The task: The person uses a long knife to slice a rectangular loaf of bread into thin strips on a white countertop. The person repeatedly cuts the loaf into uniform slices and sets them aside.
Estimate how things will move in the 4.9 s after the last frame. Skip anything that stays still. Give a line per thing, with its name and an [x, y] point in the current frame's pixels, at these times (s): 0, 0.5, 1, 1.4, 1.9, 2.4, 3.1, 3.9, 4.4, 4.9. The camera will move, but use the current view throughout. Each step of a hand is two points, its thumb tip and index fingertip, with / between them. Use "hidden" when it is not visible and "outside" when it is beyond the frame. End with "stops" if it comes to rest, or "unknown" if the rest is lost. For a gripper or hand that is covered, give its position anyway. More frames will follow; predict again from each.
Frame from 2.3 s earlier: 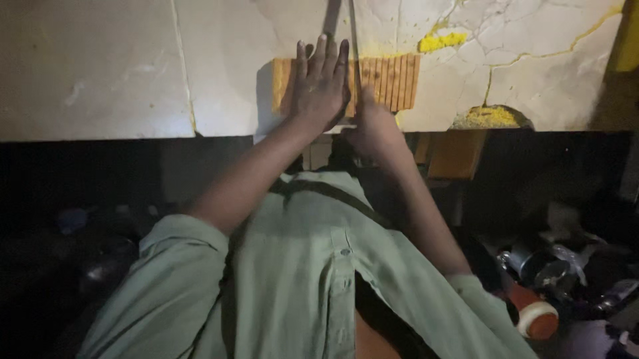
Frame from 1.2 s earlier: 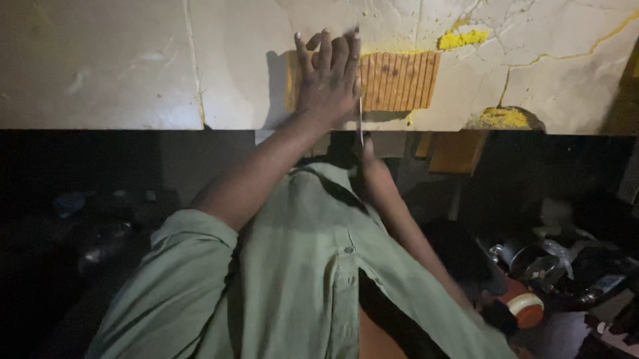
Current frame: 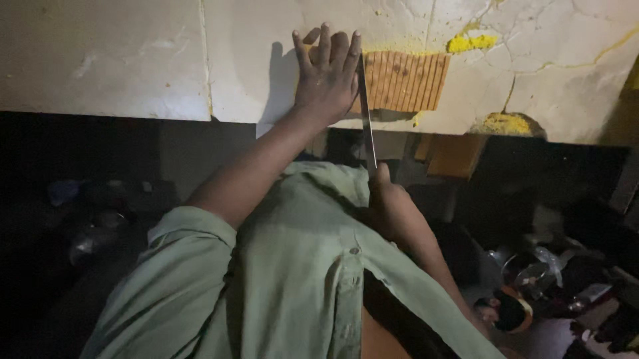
long knife: [369, 135] [356, 51] [353, 67] [358, 133] [346, 43] [347, 64] [341, 58] [330, 35] [332, 66] [330, 115]
left hand: [355, 76]/[354, 34] [347, 58]/[349, 17] [345, 65]/[345, 22] [344, 73]/[345, 29] [336, 70]/[339, 22] [339, 70]/[337, 25] [331, 63]/[334, 20] [327, 64]/[324, 20] [322, 64]/[320, 20] [318, 68]/[312, 26]
right hand: [356, 195]/[373, 156] [340, 126]/[362, 79] [344, 139]/[360, 107] [349, 177]/[362, 154] [331, 136]/[351, 89] [338, 133]/[354, 102] [332, 136]/[350, 95] [328, 104]/[337, 99] [326, 136]/[342, 99] [329, 164]/[333, 163]

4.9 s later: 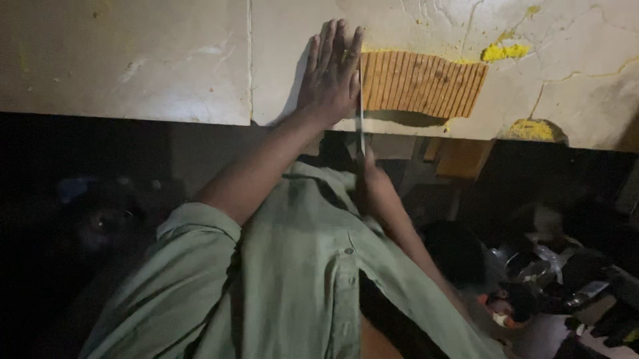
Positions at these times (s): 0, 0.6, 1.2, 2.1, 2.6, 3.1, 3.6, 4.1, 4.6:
long knife: [361, 120] [358, 137] [346, 67] [420, 122] [457, 149] [440, 73] outside outside [318, 44]
rectangular golden-brown loaf: [415, 82] [416, 83] [415, 84] [371, 64] [400, 81] [435, 103] [354, 59] outside outside
left hand: [354, 73]/[356, 33] [349, 73]/[351, 31] [341, 69]/[333, 29] [290, 49]/[273, 6] unknown
right hand: [361, 167]/[361, 166] [346, 186]/[359, 154] [331, 130]/[349, 101] [304, 132]/[310, 100] [411, 196]/[440, 179] [451, 104]/[466, 80] [412, 70]/[419, 59] outside [357, 88]/[362, 64]

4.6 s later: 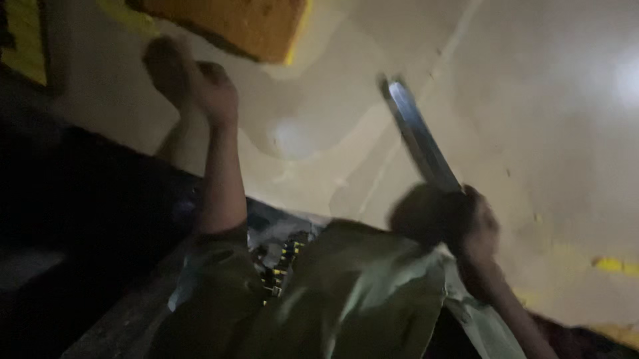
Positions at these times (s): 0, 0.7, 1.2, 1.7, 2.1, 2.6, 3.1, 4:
long knife: [431, 160] [570, 332] outside outside outside [634, 340] [538, 278] [516, 267]
rectangular golden-brown loaf: hidden hidden outside outside outside [539, 222] [545, 232] [555, 240]
left hand: [210, 68]/[179, 45] [517, 309]/[548, 291] outside outside outside [510, 241]/[506, 206] [493, 246]/[513, 219] [501, 269]/[530, 246]
right hand: [452, 212]/[465, 193] [551, 356]/[554, 350] outside outside outside outside [511, 310]/[519, 306] [489, 301]/[489, 293]

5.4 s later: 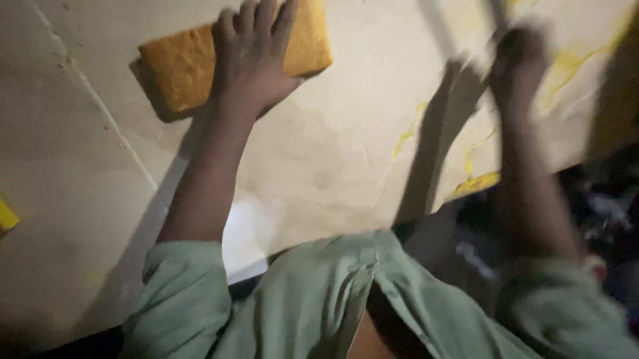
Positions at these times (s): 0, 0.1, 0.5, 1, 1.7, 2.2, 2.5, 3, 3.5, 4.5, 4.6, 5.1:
long knife: [498, 15] [466, 33] [438, 122] [396, 176] [401, 196] [426, 198] [389, 169] [408, 201] [398, 175] [391, 184] [383, 163] [401, 207]
rectangular golden-brown loaf: [238, 55] [238, 61] [341, 188] [340, 194] [339, 203] [339, 204] [341, 199] [346, 202] stops
left hand: [298, 74]/outside [302, 83]/outside [393, 200]/[386, 152] [396, 182]/[396, 154] [400, 184]/[395, 156] [394, 179]/[395, 161] [387, 180]/[384, 153] [397, 183]/[387, 155] [391, 180]/[381, 153] [386, 182]/[376, 156] [385, 180]/[374, 153] [384, 187]/[375, 161]
right hand: [499, 35]/[498, 40] [476, 70]/[476, 77] [433, 174]/[442, 159] [409, 216]/[412, 198] [416, 247]/[418, 224] [420, 237]/[430, 226] [409, 206]/[406, 202] [420, 244]/[420, 220] [402, 230]/[412, 198] [409, 228]/[408, 206] [398, 211]/[401, 188] [410, 261]/[415, 224]

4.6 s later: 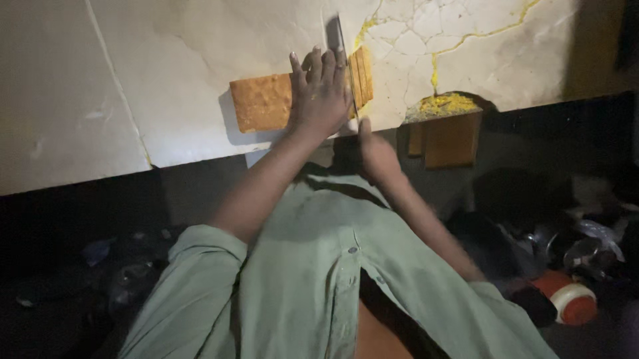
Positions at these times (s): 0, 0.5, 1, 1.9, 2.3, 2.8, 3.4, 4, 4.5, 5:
long knife: [351, 90] [364, 138] [346, 89] [359, 139] [329, 50] [338, 89] [336, 102] [341, 132] [327, 109] [312, 58]
left hand: [346, 88]/[335, 50] [342, 93]/[333, 54] [337, 89]/[329, 50] [332, 92]/[323, 53] [327, 87]/[321, 48] [330, 88]/[316, 50] [325, 92]/[312, 52] [320, 94]/[306, 54] [315, 90]/[303, 53] [308, 88]/[299, 49]
right hand: [363, 147]/[368, 122] [368, 201]/[378, 160] [351, 142]/[360, 115] [368, 183]/[370, 163] [338, 130]/[350, 99] [349, 152]/[357, 121] [346, 160]/[354, 128] [349, 164]/[349, 173] [332, 170]/[343, 137] [322, 131]/[330, 101]

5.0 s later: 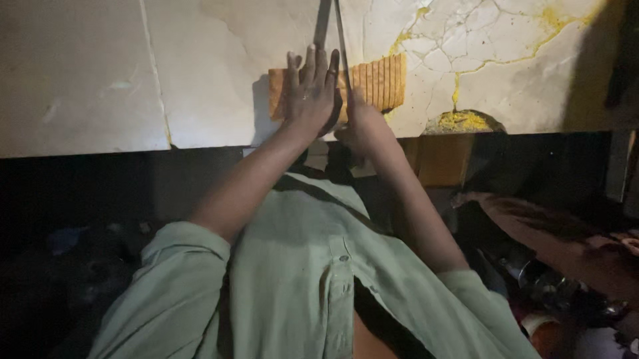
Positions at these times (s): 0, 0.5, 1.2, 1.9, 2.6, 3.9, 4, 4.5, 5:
long knife: [344, 62] [344, 104] [338, 98] [335, 98] [328, 95] [337, 150] [327, 125] [324, 131] [310, 56]
left hand: [335, 90]/[333, 52] [340, 95]/[330, 54] [334, 93]/[325, 54] [328, 92]/[320, 53] [324, 91]/[313, 51] [316, 97]/[309, 57] [317, 99]/[308, 58] [310, 94]/[303, 58] [298, 87]/[298, 57]
right hand: [344, 133]/[355, 106] [347, 165]/[358, 132] [332, 161]/[349, 128] [335, 158]/[351, 127] [331, 160]/[343, 123] [334, 210]/[346, 173] [328, 186]/[337, 149] [320, 194]/[335, 153] [316, 137]/[329, 96]

